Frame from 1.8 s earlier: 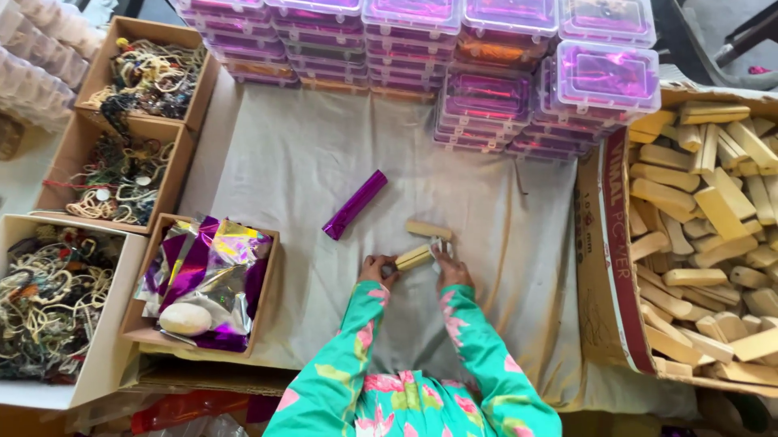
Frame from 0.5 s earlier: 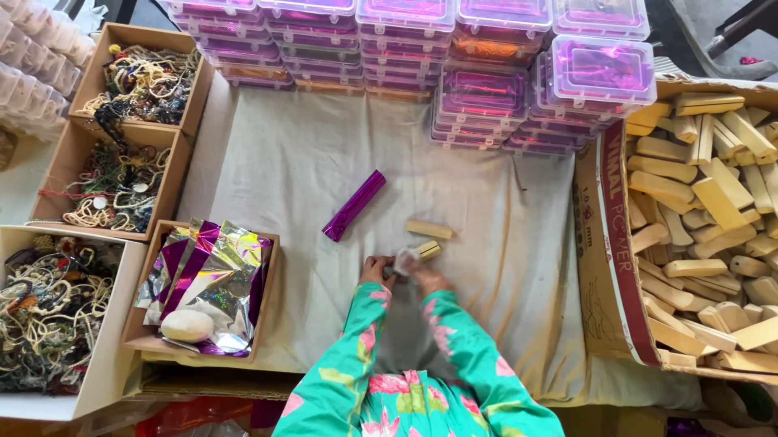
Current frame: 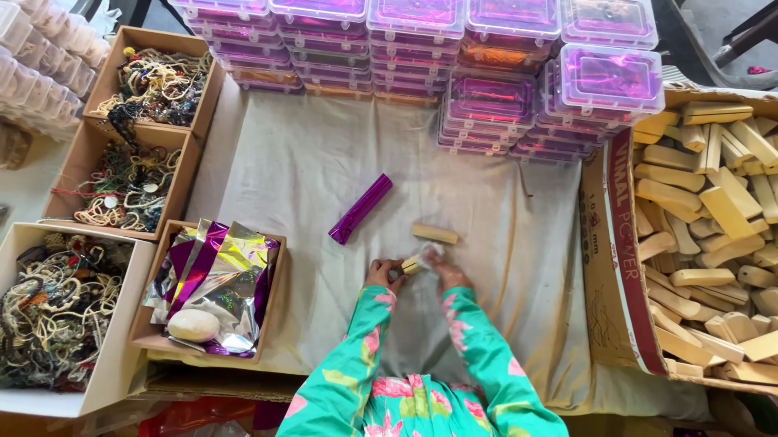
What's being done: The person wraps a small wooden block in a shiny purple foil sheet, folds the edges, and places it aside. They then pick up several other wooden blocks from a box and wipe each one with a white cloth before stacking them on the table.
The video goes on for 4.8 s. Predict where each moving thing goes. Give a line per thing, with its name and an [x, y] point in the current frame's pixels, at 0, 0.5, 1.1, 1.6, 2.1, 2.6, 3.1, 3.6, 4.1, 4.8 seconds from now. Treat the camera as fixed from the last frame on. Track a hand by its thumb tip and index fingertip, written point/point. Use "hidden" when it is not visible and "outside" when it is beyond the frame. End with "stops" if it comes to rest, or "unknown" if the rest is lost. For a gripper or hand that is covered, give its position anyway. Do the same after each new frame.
small pale wooden block: [418, 260] [418, 262] [447, 259] stops
small white cloth: [429, 255] [436, 253] [439, 260] [442, 263] [439, 264] [441, 263] [446, 260] [450, 258] [474, 252] [437, 265]
left hand: [403, 279]/[400, 261] [410, 277]/[401, 261] [423, 262]/[423, 258] [430, 267]/[431, 262] [430, 269]/[428, 261] [435, 278]/[426, 264] [441, 292]/[432, 274] [435, 284]/[426, 270] stops
right hand: [442, 277]/[421, 254] [449, 273]/[431, 254] [451, 276]/[440, 251] [458, 282]/[442, 260] [460, 275]/[448, 254] [456, 283]/[437, 258] [459, 282]/[439, 261] [461, 283]/[446, 259] [472, 278]/[454, 253] [452, 281]/[437, 262]

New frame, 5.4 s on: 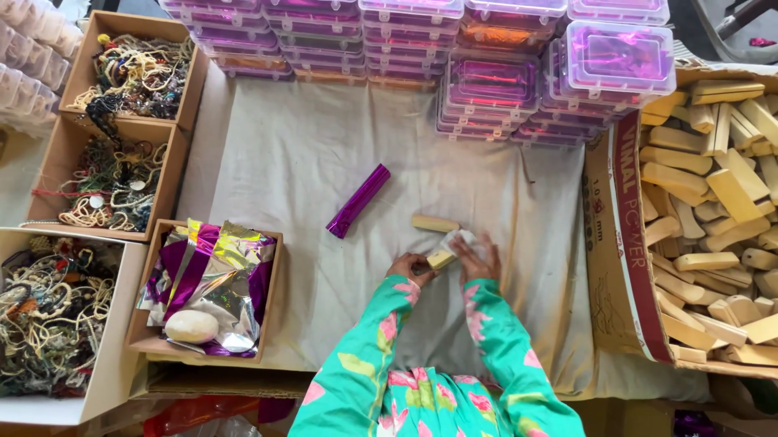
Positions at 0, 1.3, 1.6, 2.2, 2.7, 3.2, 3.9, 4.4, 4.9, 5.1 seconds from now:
small white cloth: [458, 242] [435, 253] [442, 249] [440, 255] [433, 257] [437, 258] [461, 241] [460, 247] [458, 239] [437, 256]
left hand: [436, 274]/[426, 260] [432, 273]/[421, 255] [435, 271]/[426, 258] [435, 270]/[425, 256] [430, 271]/[421, 255] [433, 273]/[425, 257] [438, 272]/[426, 259] [441, 270]/[435, 250] [428, 254]/[433, 264] [425, 254]/[433, 262]
right hand: [462, 265]/[447, 245] [455, 271]/[438, 250] [455, 269]/[440, 247] [459, 266]/[444, 249] [451, 273]/[433, 257] [460, 271]/[440, 254] [473, 260]/[457, 241] [472, 267]/[458, 246] [468, 262]/[451, 242] [459, 270]/[442, 250]

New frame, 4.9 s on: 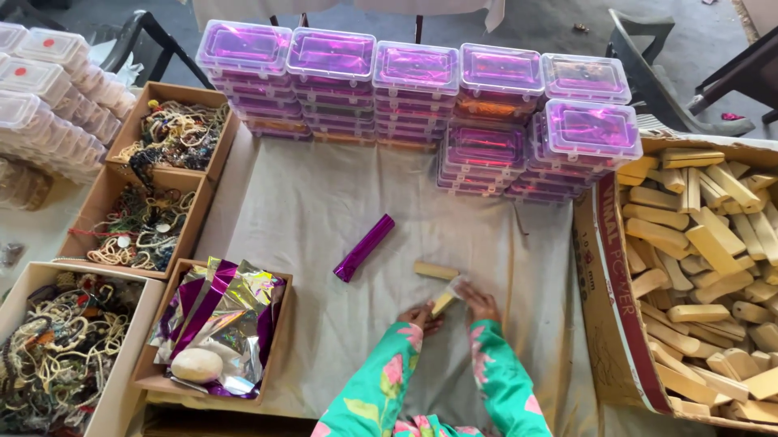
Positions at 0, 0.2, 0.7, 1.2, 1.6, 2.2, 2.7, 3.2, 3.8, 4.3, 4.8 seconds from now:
small white cloth: [459, 286] [439, 303] [443, 307] [445, 302] [442, 305] [473, 282] [484, 290] [460, 291] [446, 306] stops
left hand: [431, 301]/[436, 311] [428, 300]/[436, 309] [435, 302]/[438, 307] [434, 302]/[438, 305] [433, 303]/[436, 304] [439, 304]/[440, 303] [445, 315]/[439, 302] [437, 306]/[440, 304] stops
right hand: [469, 309]/[453, 289] [460, 317]/[444, 296] [458, 322]/[444, 302] [461, 316]/[447, 298] [461, 317]/[447, 298] [483, 304]/[473, 283] [490, 318]/[481, 294] [463, 316]/[453, 294] [447, 316]/[445, 308] [456, 320]/[444, 306] [455, 321]/[444, 305]

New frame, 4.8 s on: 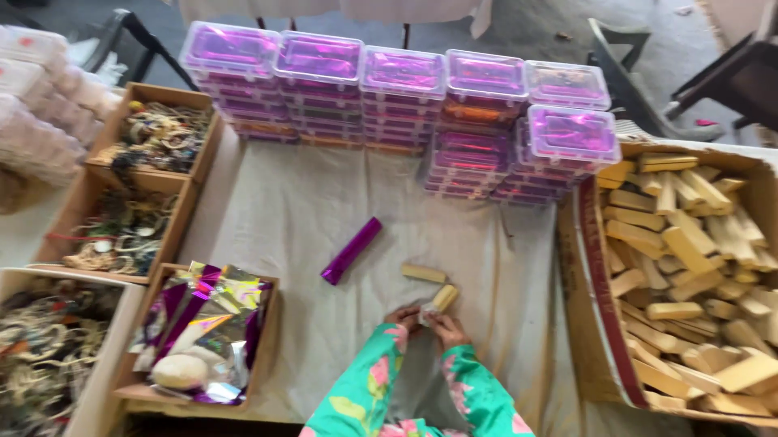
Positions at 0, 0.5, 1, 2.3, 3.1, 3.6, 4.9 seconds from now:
small white cloth: [428, 313] [428, 311] [444, 293] [431, 315] [439, 302] [430, 309] [449, 292]
left hand: [419, 314]/[421, 307] [420, 313]/[421, 307] [422, 313]/[421, 305] [423, 317]/[423, 306] [424, 313]/[421, 304] [425, 320]/[422, 307] [431, 328]/[420, 310]
right hand: [438, 329]/[426, 313] [439, 324]/[427, 308] [452, 311]/[439, 296] [442, 328]/[430, 317] [446, 318]/[436, 302] [441, 322]/[431, 304] [458, 313]/[441, 296]

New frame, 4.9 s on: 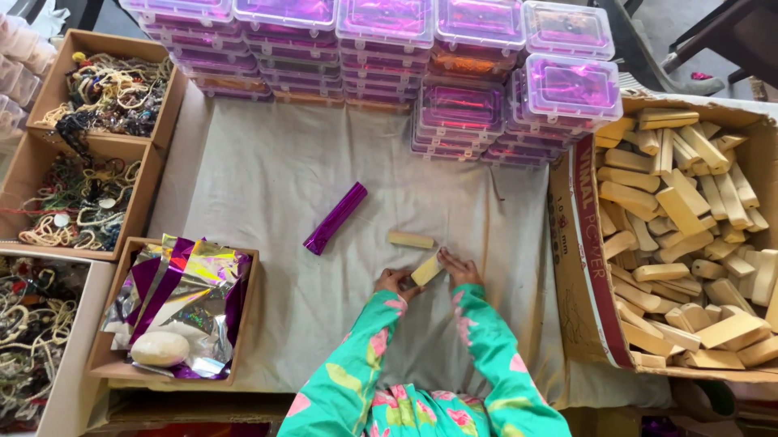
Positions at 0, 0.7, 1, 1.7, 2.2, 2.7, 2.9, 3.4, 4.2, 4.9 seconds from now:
small white cloth: [441, 254] [421, 275] [434, 269] [435, 267] [437, 258] [453, 277] [443, 269] [463, 273] [443, 260] [407, 281]
left hand: [424, 291]/[412, 273] [423, 292]/[415, 274] [425, 291]/[413, 274] [425, 291]/[414, 274] [422, 291]/[410, 275] [422, 286]/[418, 282] [436, 293]/[425, 270] [429, 284]/[424, 267] [402, 271]/[415, 271] [401, 274]/[411, 267]
right hand: [451, 275]/[434, 258] [441, 291]/[420, 274] [443, 284]/[427, 264] [449, 282]/[430, 267] [449, 277]/[432, 259] [459, 279]/[445, 259] [451, 276]/[446, 260] [462, 278]/[466, 262] [449, 276]/[435, 262] [422, 292]/[408, 283]

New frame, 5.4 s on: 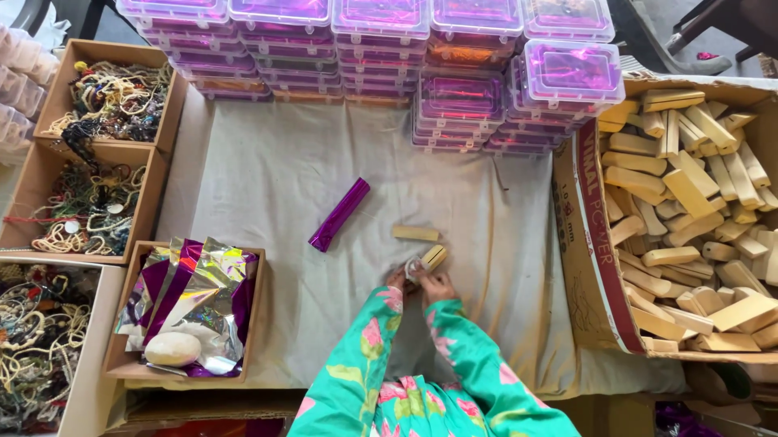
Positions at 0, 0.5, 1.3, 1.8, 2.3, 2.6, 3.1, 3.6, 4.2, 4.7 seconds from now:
small white cloth: [413, 269] [414, 271] [414, 271] [449, 241] [438, 250] [430, 257] [415, 265] [430, 257] [421, 265] [420, 268]
left hand: [407, 263]/[416, 257] [407, 266]/[415, 258] [408, 266]/[416, 258] [425, 278]/[421, 259] [424, 282]/[422, 263] [421, 281]/[419, 263] [406, 263]/[413, 264] [408, 256]/[415, 264] [410, 259]/[416, 266] [412, 265]/[426, 277]
right hand: [431, 282]/[415, 268] [439, 282]/[422, 268] [433, 290]/[414, 274] [456, 257]/[442, 240] [445, 277]/[429, 255] [441, 274]/[423, 258] [436, 279]/[421, 260] [451, 268]/[434, 254] [440, 274]/[426, 262] [436, 280]/[420, 264]

